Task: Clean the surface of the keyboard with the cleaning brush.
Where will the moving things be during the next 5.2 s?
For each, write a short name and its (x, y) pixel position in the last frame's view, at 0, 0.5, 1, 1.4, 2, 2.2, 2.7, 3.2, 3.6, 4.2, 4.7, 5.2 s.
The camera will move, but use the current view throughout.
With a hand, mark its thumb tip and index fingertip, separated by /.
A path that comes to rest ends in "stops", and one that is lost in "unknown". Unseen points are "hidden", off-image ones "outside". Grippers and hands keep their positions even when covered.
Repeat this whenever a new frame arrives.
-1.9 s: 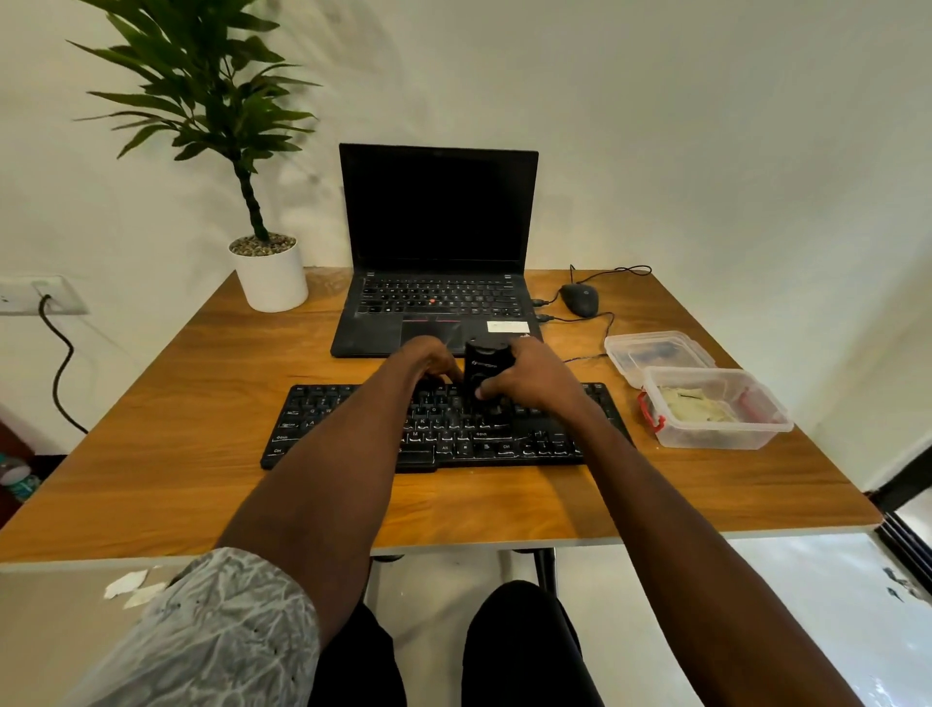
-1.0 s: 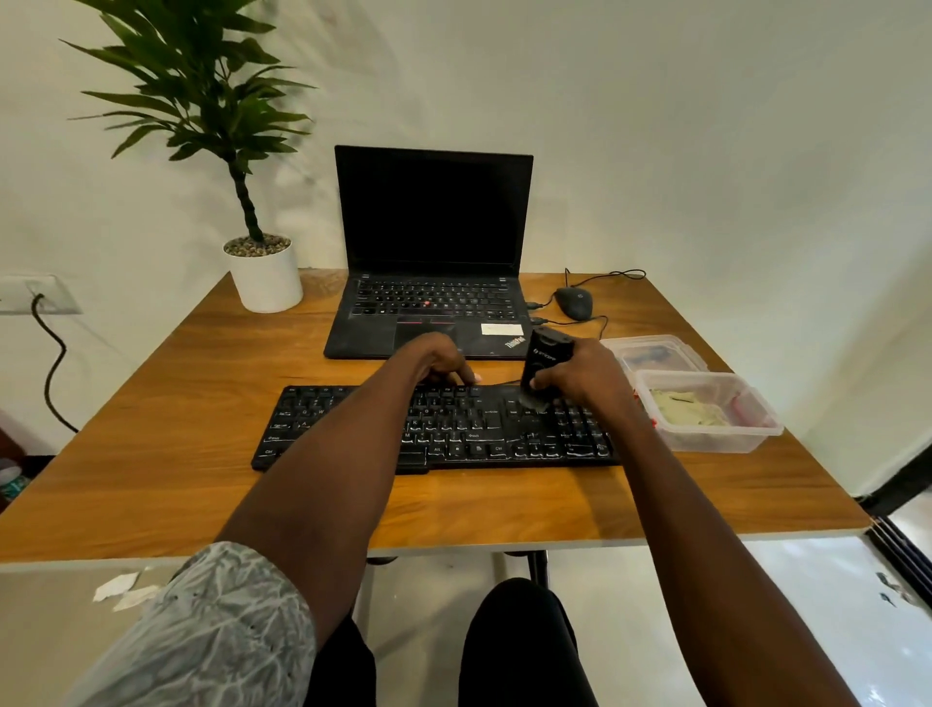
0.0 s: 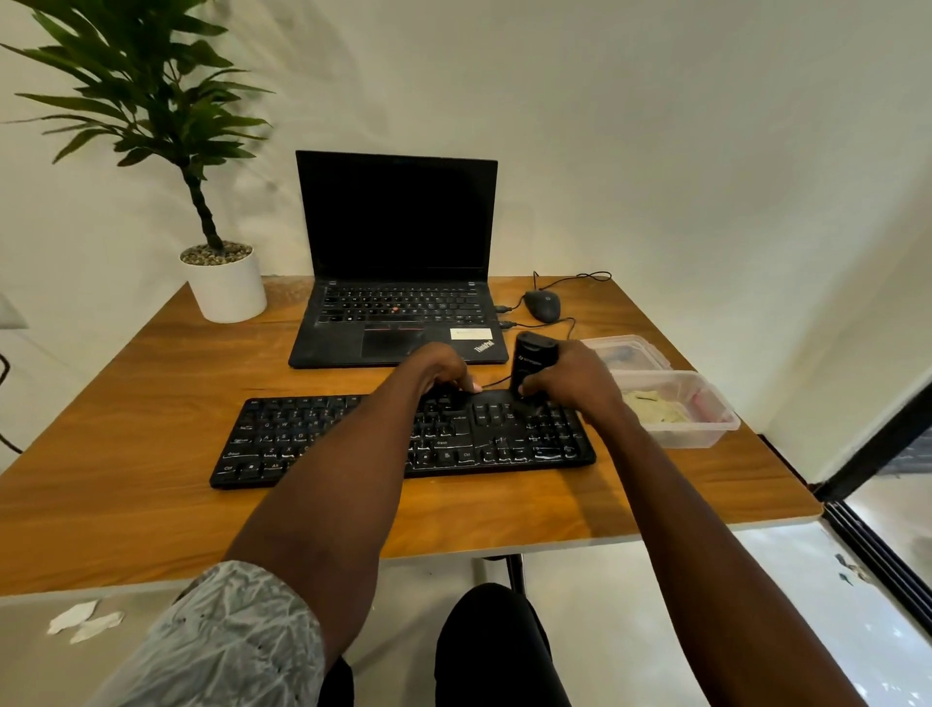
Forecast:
black cleaning brush: (533, 367) (567, 366) (550, 372) (568, 369) (563, 372) (541, 379) (535, 383) (557, 380) (564, 379) (558, 375) (504, 390) (496, 383)
left hand: (478, 393)/(469, 389) (485, 395)/(463, 391) (484, 396)/(465, 392) (480, 396)/(464, 391) (483, 397)/(467, 394) (482, 396)/(468, 394) (481, 395)/(467, 393) (480, 394)/(466, 392) (482, 397)/(466, 394) (480, 394)/(466, 392) (479, 393)/(460, 386) (470, 396)/(448, 383)
right hand: (521, 388)/(533, 366) (552, 382)/(571, 364) (540, 397)/(554, 374) (554, 385)/(572, 366) (550, 391)/(564, 369) (529, 404)/(540, 377) (531, 408)/(542, 380) (552, 405)/(563, 377) (555, 403)/(567, 378) (547, 399)/(559, 371) (500, 405)/(507, 373) (487, 394)/(499, 367)

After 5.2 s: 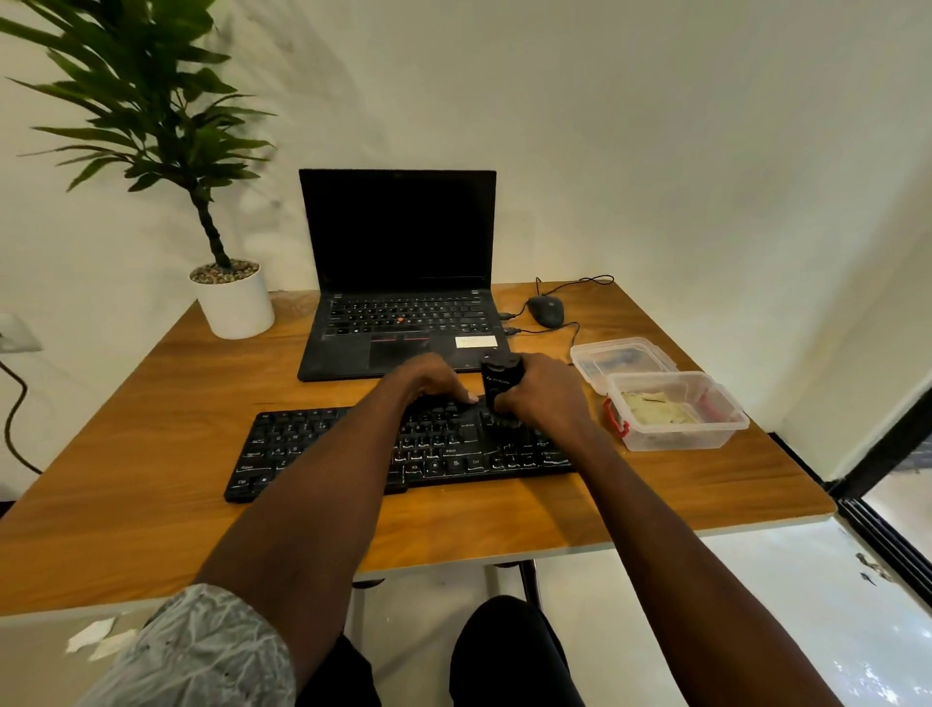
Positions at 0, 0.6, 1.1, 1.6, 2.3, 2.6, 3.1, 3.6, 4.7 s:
black cleaning brush: (502, 389) (481, 387) (460, 395) (439, 400) (475, 395) (420, 400) (406, 401) (388, 400) (402, 401)
left hand: (477, 403)/(454, 391) (450, 400)/(437, 397) (436, 390)/(429, 394) (429, 387)/(423, 398) (443, 395)/(428, 395) (420, 385)/(419, 392) (389, 393)/(378, 401) (378, 390)/(371, 400) (381, 396)/(370, 401)
right hand: (494, 401)/(505, 373) (470, 400)/(482, 372) (450, 417)/(460, 389) (437, 418)/(442, 385) (466, 420)/(477, 389) (417, 423)/(425, 393) (401, 424)/(410, 392) (383, 426)/(391, 396) (396, 426)/(405, 396)

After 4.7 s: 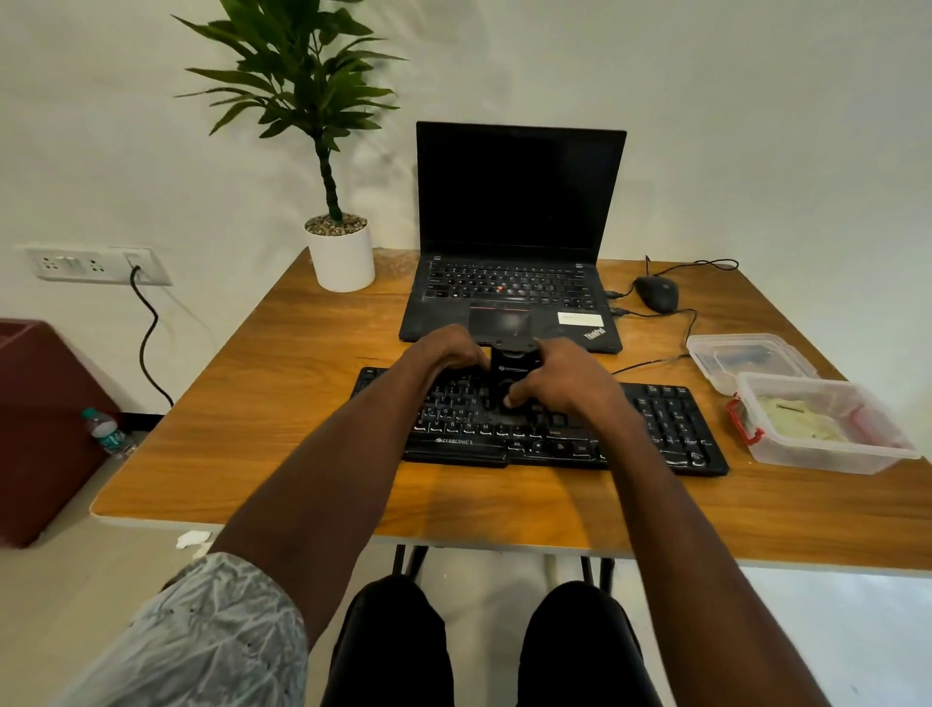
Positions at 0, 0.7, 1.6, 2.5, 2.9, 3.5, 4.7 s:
black cleaning brush: (513, 376) (509, 372) (513, 370) (475, 366) (417, 366) (422, 364) (362, 357)
left hand: (482, 366)/(469, 371) (482, 365)/(467, 370) (472, 370)/(451, 374) (374, 351)/(374, 353) (370, 355)/(373, 358) (370, 357)/(375, 359) (366, 363)/(370, 370)
right hand: (506, 401)/(514, 371) (505, 390)/(514, 365) (506, 390)/(521, 365) (465, 391)/(481, 363) (408, 390)/(415, 355) (413, 391)/(422, 361) (355, 382)/(364, 350)

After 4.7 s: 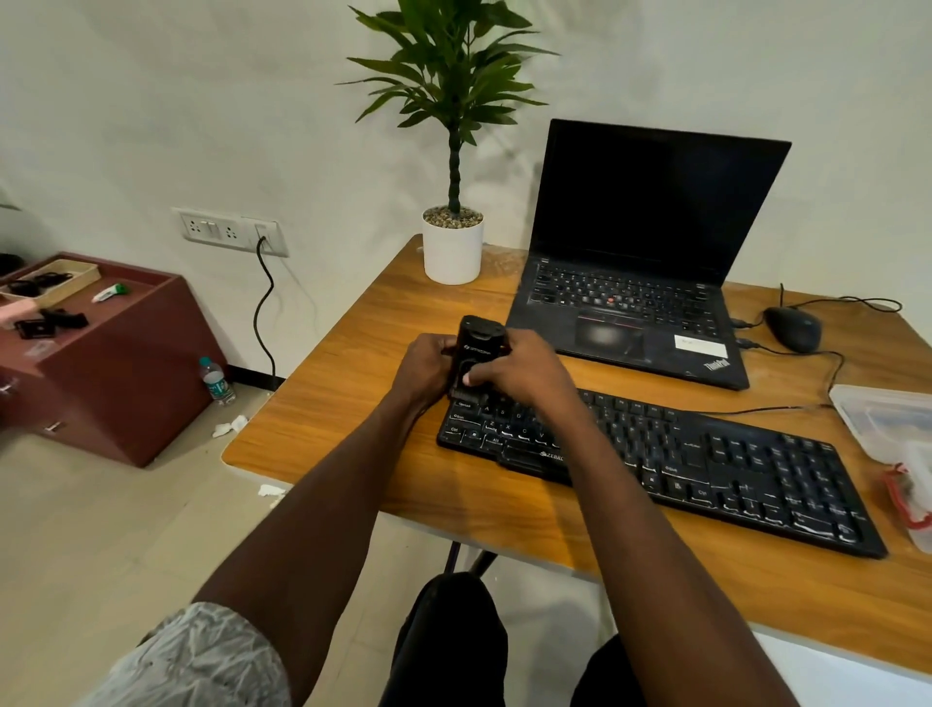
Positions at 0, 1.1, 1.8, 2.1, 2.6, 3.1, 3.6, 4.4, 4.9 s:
black cleaning brush: (476, 356) (479, 374) (471, 375) (466, 377) (479, 367) (524, 367) (480, 379) (500, 381) (469, 381)
right hand: (468, 381)/(477, 349) (472, 398)/(479, 369) (464, 403)/(471, 373) (459, 399)/(471, 375) (470, 390)/(485, 366) (507, 384)/(525, 361) (469, 406)/(480, 375) (492, 407)/(501, 375) (462, 404)/(474, 373)

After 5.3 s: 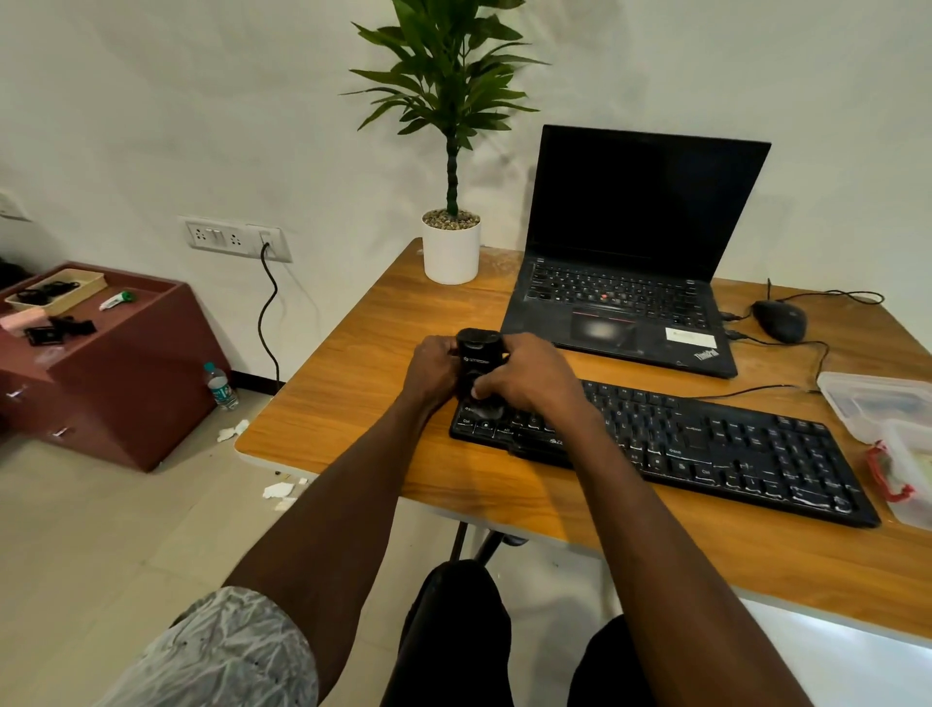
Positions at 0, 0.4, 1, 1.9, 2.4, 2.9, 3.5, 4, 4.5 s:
black cleaning brush: (479, 367) (527, 368) (513, 379) (521, 378) (514, 377) (559, 386) (635, 396) (664, 404) (664, 401)
left hand: (469, 360)/(469, 371) (475, 354)/(480, 356) (471, 355)/(482, 356) (474, 352)/(482, 352) (473, 354)/(481, 352) (475, 351)/(480, 350) (529, 360)/(530, 361) (587, 377)/(559, 384) (577, 384)/(551, 379)
right hand: (474, 391)/(484, 362) (512, 386)/(527, 360) (506, 408)/(512, 373) (514, 403)/(524, 373) (504, 400)/(516, 370) (544, 405)/(560, 375) (620, 406)/(632, 382) (653, 425)/(654, 396) (658, 422)/(657, 400)

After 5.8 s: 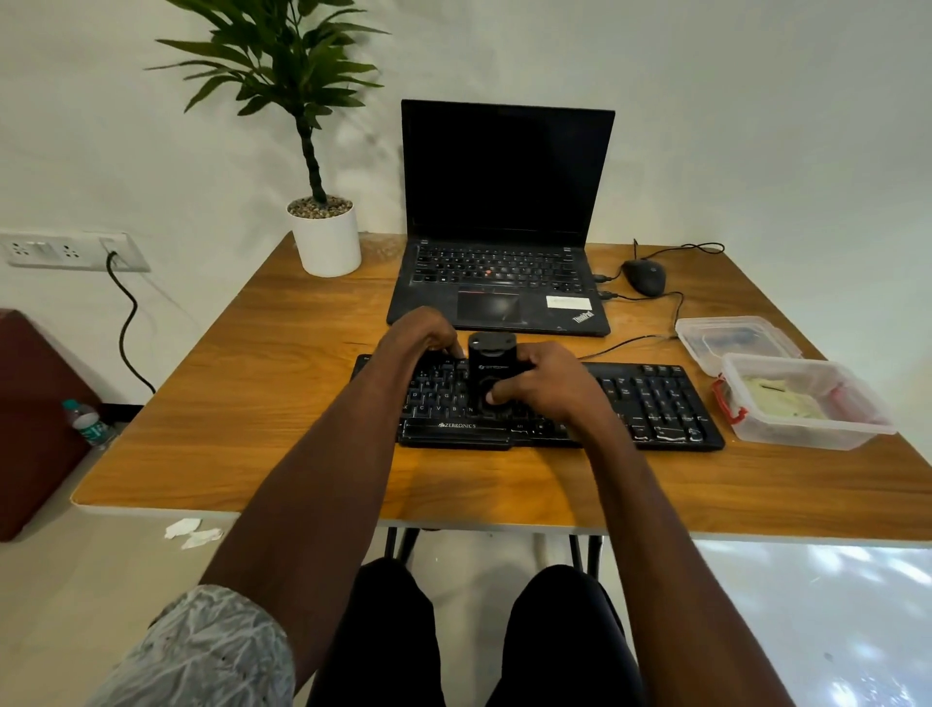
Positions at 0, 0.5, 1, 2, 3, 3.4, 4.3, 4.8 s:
black cleaning brush: (492, 372) (506, 373) (526, 376) (530, 369) (554, 372) (548, 371) (574, 372) (564, 380)
left hand: (461, 357)/(440, 351) (461, 354)/(440, 350) (468, 362)/(444, 360) (502, 352)/(485, 360) (505, 357)/(483, 353) (510, 356)/(484, 349) (535, 351)/(516, 346) (531, 349)/(514, 351)
right hand: (491, 399)/(493, 373) (504, 398)/(506, 364) (530, 402)/(531, 370) (527, 395)/(531, 366) (546, 395)/(552, 365) (545, 397)/(551, 364) (577, 397)/(574, 368) (566, 404)/(560, 373)

